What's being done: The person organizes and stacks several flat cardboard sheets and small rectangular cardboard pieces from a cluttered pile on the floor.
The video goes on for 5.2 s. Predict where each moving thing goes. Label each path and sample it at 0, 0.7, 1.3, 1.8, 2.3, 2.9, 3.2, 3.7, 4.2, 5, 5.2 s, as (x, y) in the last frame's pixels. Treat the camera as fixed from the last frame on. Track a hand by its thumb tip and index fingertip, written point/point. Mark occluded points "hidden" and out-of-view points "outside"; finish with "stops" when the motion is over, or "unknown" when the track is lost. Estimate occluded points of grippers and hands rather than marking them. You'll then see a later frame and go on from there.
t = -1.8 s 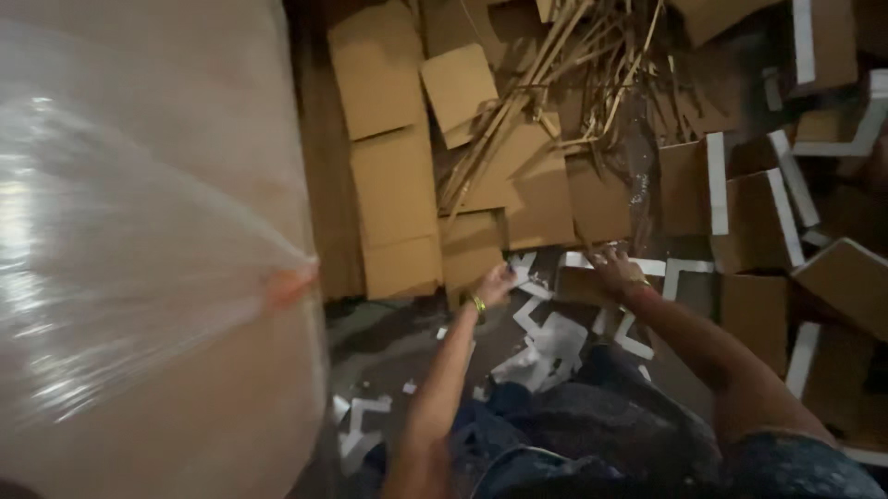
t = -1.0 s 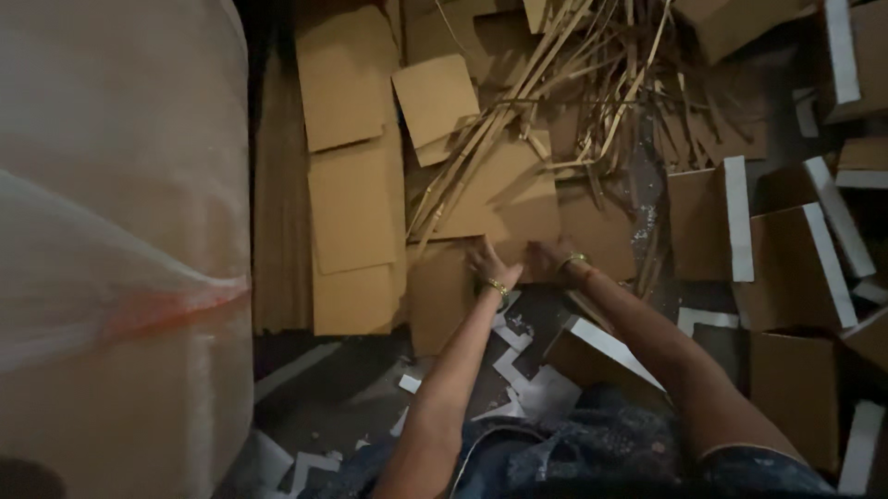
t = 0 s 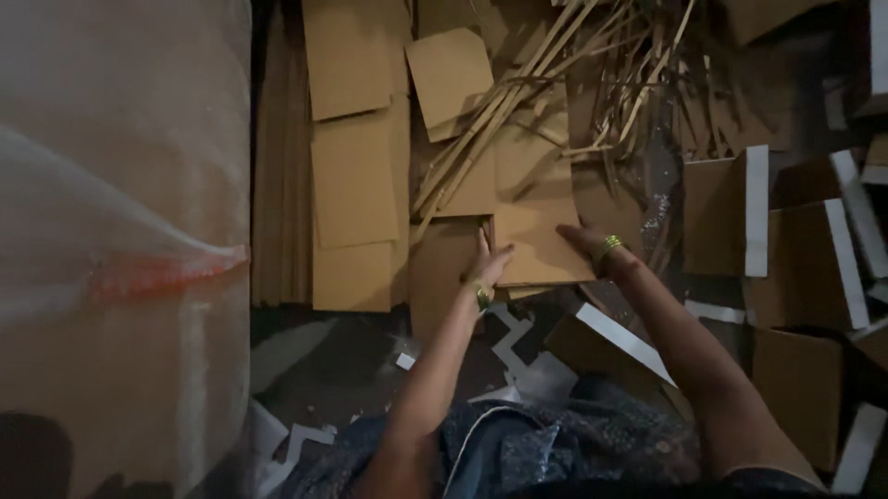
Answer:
small bundle of cardboard squares: (541, 244) (541, 210) (530, 175) (661, 214) (647, 213) hidden hidden hidden hidden hidden hidden
flat cardboard square: (441, 284) (441, 284) (441, 284) (420, 302) (430, 292) (625, 208) (628, 232) (495, 262) stops
stack of cardboard squares: (355, 202) (355, 202) (355, 202) (355, 202) (355, 202) (355, 202) (355, 202) (351, 215) (351, 225) (361, 242) (360, 243)
left hand: (507, 236)/(497, 225) (506, 217)/(508, 210) (508, 192)/(497, 187) (450, 291)/(417, 273) (438, 292)/(420, 280) (441, 254)/(452, 248) (412, 252)/(412, 242) (355, 231)/(315, 219) (342, 235)/(328, 229) (365, 249)/(338, 247) (369, 249)/(332, 245)
right hand: (556, 220)/(558, 211) (588, 208)/(591, 189) (556, 203)/(567, 191) (676, 245)/(702, 249) (528, 267)/(513, 248) (661, 202)/(668, 194) (693, 223)/(703, 211) (477, 245)/(473, 231) (392, 235)/(403, 239) (388, 261)/(400, 257) (386, 265)/(398, 261)

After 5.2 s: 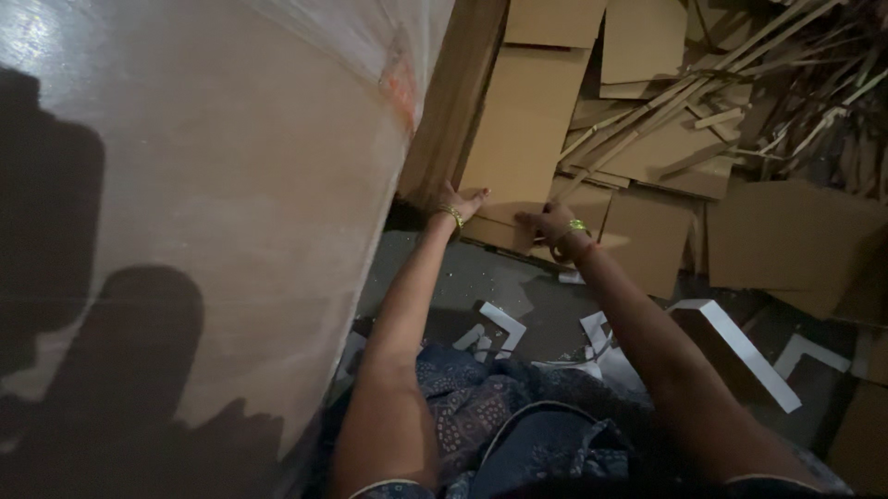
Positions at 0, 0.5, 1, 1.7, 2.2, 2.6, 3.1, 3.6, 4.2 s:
stack of cardboard squares: (508, 183) (501, 194) (506, 180) (535, 120) (560, 125) (756, 200) outside (814, 252) (880, 258)
left hand: (489, 192)/(444, 177) (478, 208)/(449, 179) (462, 185)/(445, 152) (498, 166)/(476, 138) (522, 143)/(515, 134) (653, 237)/(640, 212) (754, 232)/(780, 229) (714, 266)/(700, 227) (740, 282)/(724, 249)
right hand: (518, 214)/(525, 214) (530, 237)/(528, 191) (530, 214)/(522, 176) (543, 173)/(562, 150) (558, 161)/(573, 159) (719, 244)/(734, 220) (863, 275)/(841, 244) (753, 267)/(809, 246) (849, 256)/(878, 248)

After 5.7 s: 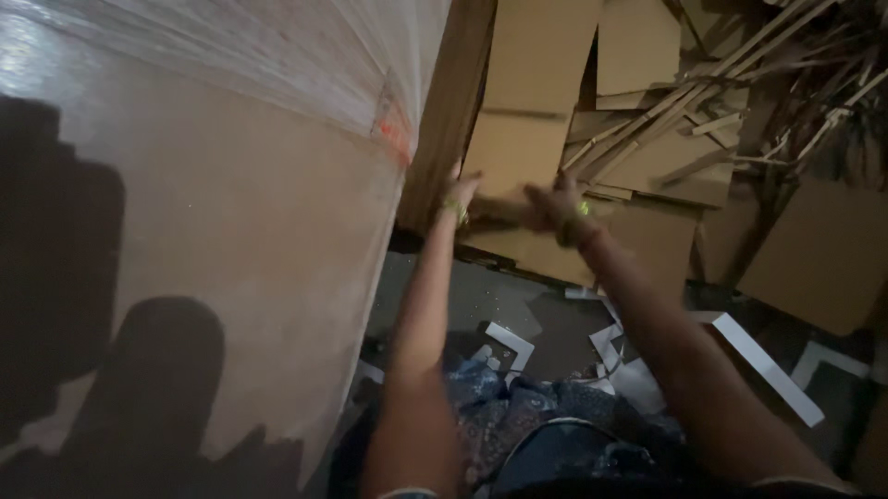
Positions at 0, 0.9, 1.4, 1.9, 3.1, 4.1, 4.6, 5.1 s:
bundle of square cardboard panels: (513, 173) (497, 219) (518, 178) (525, 149) (823, 274) (825, 252) stops
creased rectangular cardboard bundle: (541, 55) (541, 55) (541, 55) (541, 55) (512, 88) (534, 144) (527, 169) (522, 168)
left hand: (482, 166)/(458, 161) (465, 194)/(477, 185) (486, 185)/(477, 173) (500, 149)/(484, 154) (476, 138)/(446, 119) (497, 180)/(458, 168) (502, 210)/(466, 176) (494, 197)/(466, 174)
right hand: (531, 187)/(551, 176) (552, 231)/(558, 202) (545, 207)/(553, 181) (549, 159)/(551, 173) (797, 242)/(832, 228) (542, 235)/(543, 224) (529, 226)/(541, 216) (562, 255)/(537, 220)

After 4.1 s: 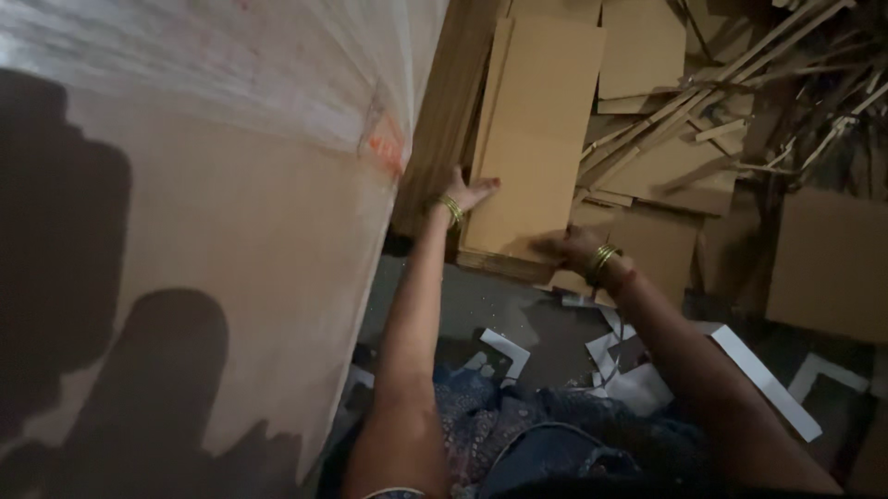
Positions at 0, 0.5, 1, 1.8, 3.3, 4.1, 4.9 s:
creased rectangular cardboard bundle: (533, 146) (528, 172) (520, 172) (531, 174) (519, 201) (514, 208) (654, 347)
left hand: (495, 181)/(457, 169) (500, 211)/(465, 177) (493, 198)/(465, 176) (478, 186)/(486, 166) (470, 217)/(483, 205) (481, 211)/(482, 200) (567, 326)/(582, 282)
right hand: (539, 237)/(541, 226) (526, 228)/(539, 217) (559, 257)/(534, 222) (553, 228)/(550, 197) (553, 274)/(509, 252) (545, 274)/(527, 248) (712, 334)/(707, 323)

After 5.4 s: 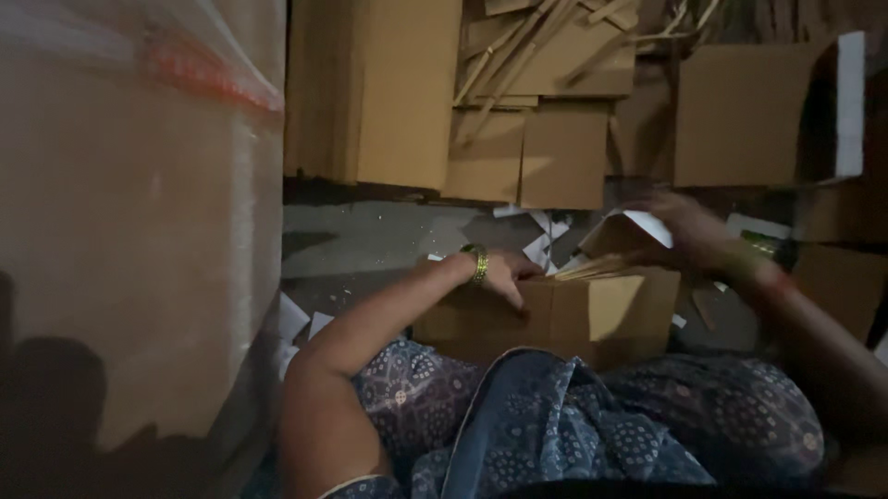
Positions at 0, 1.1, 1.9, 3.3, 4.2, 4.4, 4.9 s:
creased rectangular cardboard bundle: (549, 313) (549, 324) (528, 284) (716, 131) (667, 133) (727, 124) (729, 124)
white-edged folded cardboard piece: (838, 108) (838, 108) (838, 108) (838, 108) outside hidden hidden
left hand: (524, 314)/(537, 284) (535, 341)/(541, 313) (468, 248)/(457, 228) (676, 117)/(668, 103) (635, 112)/(634, 101) (676, 108)/(667, 87) (698, 103)/(681, 83)
right hand: (631, 264)/(622, 215) (574, 338)/(566, 304) (595, 283)/(596, 251) (756, 128)/(794, 104) (882, 117)/outside outside (768, 153)/(766, 141)

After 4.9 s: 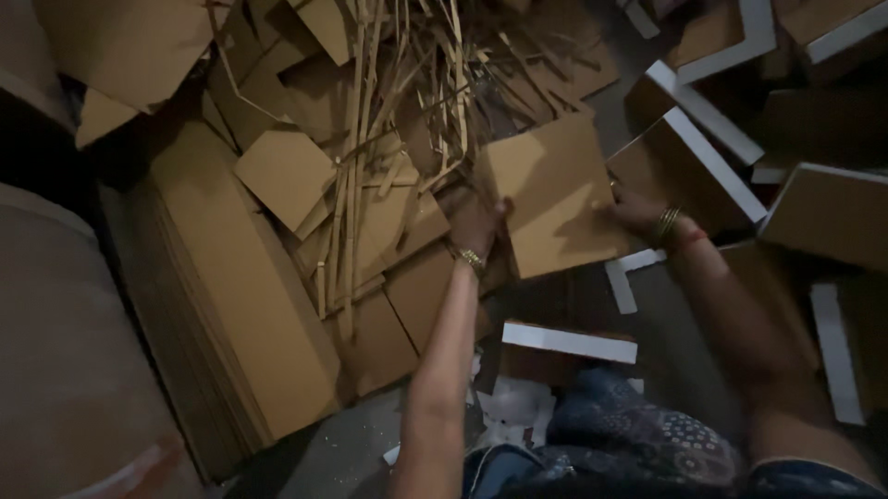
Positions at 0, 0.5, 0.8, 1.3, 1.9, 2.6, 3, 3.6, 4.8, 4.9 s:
white-edged cardboard piece: (566, 352) (566, 352) (548, 357) hidden hidden hidden hidden hidden hidden hidden
creased rectangular cardboard bundle: (555, 197) (582, 171) stops
stack of long cardboard sheets: (250, 277) (250, 277) (250, 277) (250, 277) (267, 279) (286, 269) (279, 275) (283, 283) (262, 286) (253, 291)
left hand: (513, 207)/(495, 193) (485, 220)/(462, 199) (443, 303)/(434, 281) (326, 367)/(294, 356) (288, 403)/(287, 375) (327, 375)/(305, 364) (334, 355)/(288, 365) (312, 347)/(287, 355) (242, 390)/(248, 365) (240, 386)/(247, 361)
right hand: (601, 202)/(596, 186) (669, 246)/(680, 240) (620, 335)/(628, 319) (506, 282)/(505, 264) (349, 355)/(350, 355) (374, 360)/(359, 352) (372, 366)/(364, 357) (350, 368)/(347, 351) (331, 350)/(308, 326) (326, 352)/(314, 327)

